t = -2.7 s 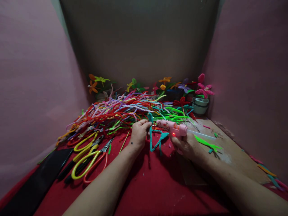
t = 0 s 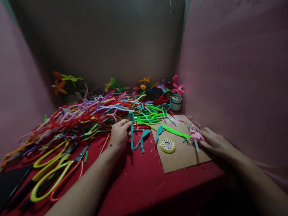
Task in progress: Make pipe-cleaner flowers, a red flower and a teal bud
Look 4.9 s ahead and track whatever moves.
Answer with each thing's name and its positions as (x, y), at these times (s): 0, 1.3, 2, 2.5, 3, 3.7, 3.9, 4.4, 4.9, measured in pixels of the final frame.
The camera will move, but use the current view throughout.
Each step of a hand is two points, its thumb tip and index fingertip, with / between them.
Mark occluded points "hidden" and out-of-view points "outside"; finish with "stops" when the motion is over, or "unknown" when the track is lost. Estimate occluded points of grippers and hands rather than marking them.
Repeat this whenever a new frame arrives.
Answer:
pink hot glue gun: (196, 135) hidden (200, 141) stops
teal pipe-cleaner petal: (132, 120) (137, 122) (141, 123) (142, 123) (143, 124) stops
teal pipe-cleaner petal: (160, 131) (158, 126) (149, 118) (150, 122) (150, 123) (148, 124) stops
left hand: (134, 122)/(132, 125) (139, 124)/(138, 127) (144, 125)/(142, 129) (142, 126)/(141, 131) (142, 128)/(141, 133) (143, 128)/(143, 133) stops
right hand: (197, 138)/(194, 133) (160, 128)/(159, 133) (150, 121)/(152, 121) (150, 123)/(154, 127) (150, 125)/(154, 126) (150, 126)/(153, 128) (150, 126)/(153, 128) stops

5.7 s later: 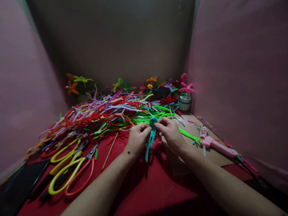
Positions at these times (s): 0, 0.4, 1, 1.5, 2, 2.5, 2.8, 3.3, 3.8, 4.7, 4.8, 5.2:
teal pipe-cleaner petal: (152, 125) (151, 123) (152, 124) (154, 125) (154, 128) (154, 131) (154, 131) stops
teal pipe-cleaner petal: (154, 124) (154, 123) (155, 124) (157, 125) (156, 129) (156, 132) (155, 131) stops
left hand: (153, 128)/(152, 133) (153, 126)/(152, 131) (154, 127)/(153, 129) (155, 129)/(151, 129) (154, 128)/(154, 123) (153, 128)/(154, 130) (152, 128)/(153, 130) (151, 126)/(152, 128) stops
right hand: (154, 123)/(158, 126) (152, 127)/(155, 128) (151, 129)/(153, 130) (153, 131)/(154, 131) (156, 136)/(157, 138) (157, 138)/(155, 139) (155, 137)/(154, 138) (153, 133)/(155, 133) (154, 134)/(156, 135) (152, 134)/(153, 135) (153, 135)/(154, 137) (152, 137)/(154, 140)

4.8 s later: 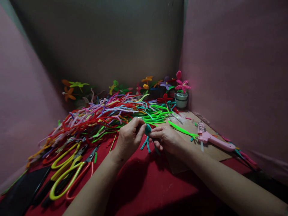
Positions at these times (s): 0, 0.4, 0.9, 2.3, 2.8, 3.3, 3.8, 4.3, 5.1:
teal pipe-cleaner petal: (148, 130) (148, 130) (148, 124) (158, 116) (163, 117) (164, 118) (157, 115) (153, 122) (151, 126)
teal pipe-cleaner petal: (149, 130) (149, 131) (150, 124) (159, 116) (164, 117) (165, 118) (159, 115) (155, 122) (153, 126)
left hand: (145, 126)/(145, 128) (145, 126)/(145, 128) (141, 124)/(140, 116) unknown
right hand: (149, 135)/(150, 137) (148, 137)/(150, 140) (150, 127)/(153, 133) (163, 116)/(158, 116) (165, 115)/(161, 113) (168, 115)/(165, 111) (157, 120)/(156, 125) (152, 126)/(150, 133) (151, 131)/(152, 137)

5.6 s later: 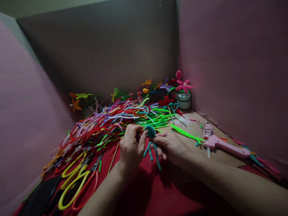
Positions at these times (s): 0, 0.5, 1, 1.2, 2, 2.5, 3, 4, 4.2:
teal pipe-cleaner petal: (150, 133) (150, 133) (152, 130) (152, 130) (153, 130) (152, 129) (148, 129) (153, 132) (156, 134)
left hand: (146, 132)/(145, 132) (146, 134)/(147, 135) (146, 129)/(144, 133) (152, 133)/(150, 136) (155, 135)/(152, 137) (155, 135)/(154, 139) (153, 134)/(152, 140) (157, 137)/(152, 145) (159, 140)/(154, 148)
right hand: (150, 139)/(152, 145) (150, 139)/(151, 146) (152, 137)/(151, 139) (152, 137)/(152, 141) (153, 139)/(151, 141) (152, 139)/(149, 134) (151, 144)/(144, 137) (153, 133)/(153, 123) (155, 131)/(152, 127)

